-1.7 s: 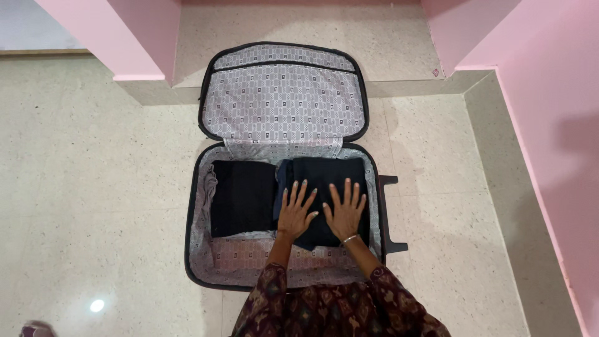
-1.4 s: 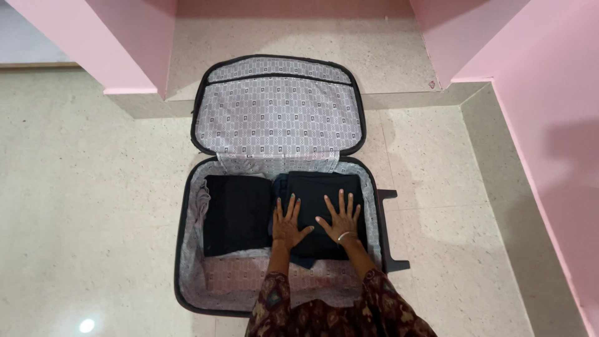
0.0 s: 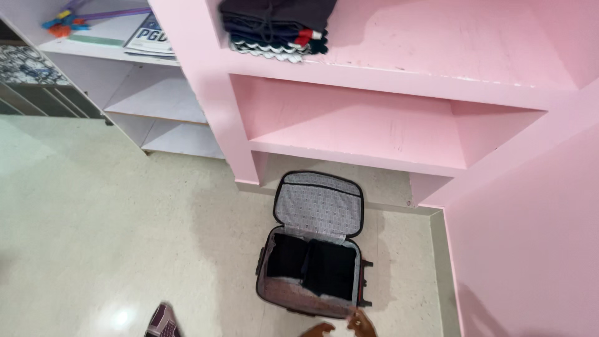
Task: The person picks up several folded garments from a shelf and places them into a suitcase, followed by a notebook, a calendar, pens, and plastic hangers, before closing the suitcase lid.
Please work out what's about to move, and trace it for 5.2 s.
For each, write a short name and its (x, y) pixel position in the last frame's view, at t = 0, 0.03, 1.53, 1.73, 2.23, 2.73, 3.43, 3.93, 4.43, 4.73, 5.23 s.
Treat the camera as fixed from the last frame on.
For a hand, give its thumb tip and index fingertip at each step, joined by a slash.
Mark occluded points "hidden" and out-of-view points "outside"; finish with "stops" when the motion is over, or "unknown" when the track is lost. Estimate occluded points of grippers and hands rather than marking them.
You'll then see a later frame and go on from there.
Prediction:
gray folded drawstring pants: (279, 11) (279, 11) (279, 11) (279, 11) outside outside (281, 98) (258, 202) (267, 273) outside outside
left hand: (333, 315)/(334, 299) (333, 317)/(335, 300) (266, 69)/(267, 38) (268, 55)/(271, 33) (263, 38)/(277, 35) (261, 12)/(285, 14) (267, 118)/(285, 126) (254, 188)/(272, 198) (273, 236)/(290, 245) (316, 282)/(331, 290) outside/(345, 336)
right hand: (343, 305)/(347, 294) (348, 299)/(351, 288) (317, 67)/(320, 61) (319, 26)/(329, 14) (301, 18)/outside outside (341, 137)/(364, 132) (294, 254)/(311, 254) (313, 315)/(328, 309) outside outside

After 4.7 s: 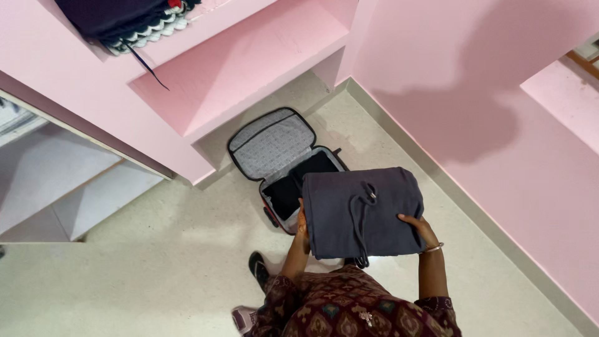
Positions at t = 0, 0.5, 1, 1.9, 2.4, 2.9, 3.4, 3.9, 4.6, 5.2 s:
gray folded drawstring pants: (363, 213) (391, 211) (348, 214) (311, 184) (311, 189) (311, 176) stops
folded navy clothes with red and white stripes: (126, 17) (126, 17) (126, 17) (126, 17) (126, 17) (126, 17) (126, 17) (126, 17) (126, 17) outside
left hand: (309, 194)/(321, 193) (358, 220)/(352, 212) (326, 226)/(315, 221) (303, 200)/(290, 193) (315, 196)/(298, 186) (340, 216)/(327, 209) (393, 216)/(380, 202) (327, 214)/(321, 202) (194, 102)/(175, 78) (118, 14)/outside
right hand: (401, 215)/(399, 209) (420, 207)/(415, 199) (364, 203)/(361, 201) (331, 188)/(330, 170) (310, 178)/(309, 166) (334, 212)/(325, 199) (387, 219)/(377, 201) (310, 200)/(291, 189) (226, 86)/(220, 73) outside

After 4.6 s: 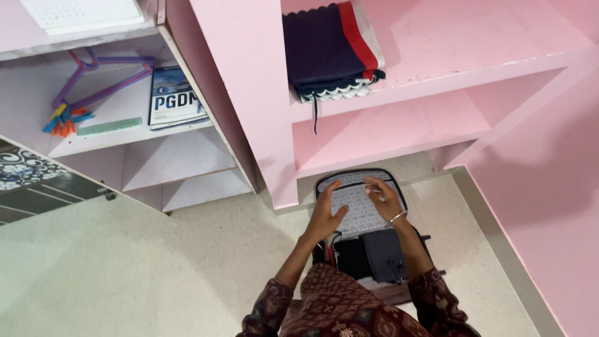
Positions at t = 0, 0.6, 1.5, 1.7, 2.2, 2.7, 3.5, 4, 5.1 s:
folded navy clothes with red and white stripes: (332, 49) (317, 64) (320, 72) (322, 75) (329, 86) (339, 158) (402, 300) outside (443, 310)
left hand: (346, 207)/(339, 182) (318, 125)/(311, 105) (315, 130)/(308, 111) (314, 134)/(308, 116) (275, 134)/(271, 119) (284, 149)/(306, 150) (358, 278)/(369, 264) outside (419, 318)/(409, 308)
right hand: (367, 192)/(366, 179) (362, 87)/(373, 93) (355, 71)/(371, 82) (356, 88)/(364, 94) (366, 117)/(376, 105) (384, 199)/(373, 191) outside outside (474, 330)/(467, 312)

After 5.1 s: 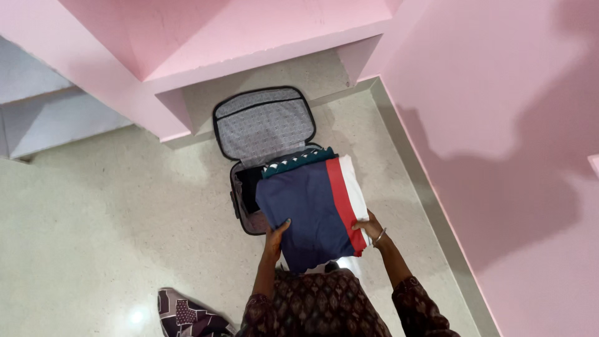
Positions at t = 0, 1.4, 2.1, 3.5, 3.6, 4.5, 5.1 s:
folded navy clothes with red and white stripes: (312, 211) (301, 190) (302, 195) (301, 189) (298, 169) stops
left hand: (289, 222)/(286, 213) (287, 186)/(276, 186) (282, 188)/(269, 181) (305, 202)/(298, 185) (305, 212)/(301, 197) (273, 263)/(265, 237) (39, 234)/(45, 212)
right hand: (354, 230)/(352, 213) (316, 188)/(328, 172) (321, 183)/(324, 174) (302, 190)/(305, 176) (302, 200)/(299, 187) (276, 230)/(261, 223) (67, 214)/(45, 212)

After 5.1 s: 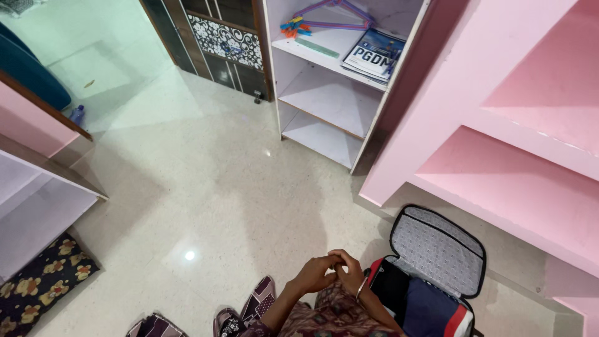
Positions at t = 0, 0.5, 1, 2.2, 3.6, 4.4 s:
spiral desk calendar: hidden outside outside (359, 101) (357, 96) (353, 99)
bunch of blue and white pens: (391, 64) (391, 64) (391, 64) (391, 64) (391, 64) (382, 91)
left hand: (337, 275)/(341, 263) (314, 169)/(322, 155) (298, 71)/(305, 55) (309, 64)/(318, 69) (342, 65)/(331, 70) (346, 59)/(337, 71)
right hand: (336, 263)/(330, 255) (318, 165)/(312, 154) (366, 9)/outside (362, 51)/(377, 48) (349, 80)/(342, 87) (374, 73)/(384, 70)

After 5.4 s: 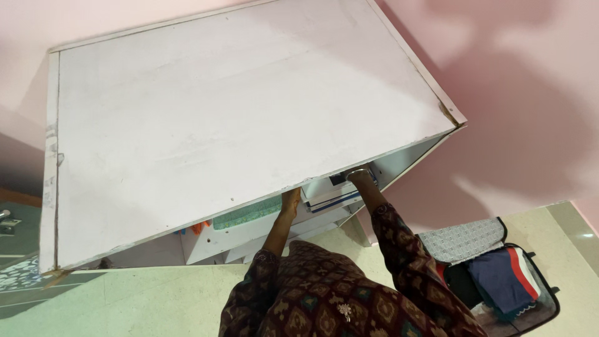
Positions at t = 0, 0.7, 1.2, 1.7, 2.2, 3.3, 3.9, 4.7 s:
spiral desk calendar: (326, 187) (322, 175) (322, 175) (325, 179) (325, 172) (308, 192) (308, 192) (365, 250)
blue and white PGDM notebooks: (335, 198) (340, 183) (339, 182) (342, 186) (341, 180) (327, 203) (326, 201) (381, 251)
bunch of blue and white pens: hidden (367, 199) (357, 201) (361, 208) (357, 208) (373, 207) (364, 222) (452, 321)
left hand: (300, 177)/(298, 188) (306, 183)/(285, 174) (307, 183)/(287, 177) (303, 182)/(292, 178) (297, 170)/(291, 170) (293, 200)/(290, 200) (299, 212)/(274, 198) (351, 244)/(343, 241)
right hand: (343, 159)/(346, 156) (354, 198)/(354, 189) (345, 197)/(348, 191) (345, 195)/(343, 194) (345, 200)/(349, 193) (361, 202)/(358, 204) (348, 215)/(346, 214) (399, 296)/(410, 305)

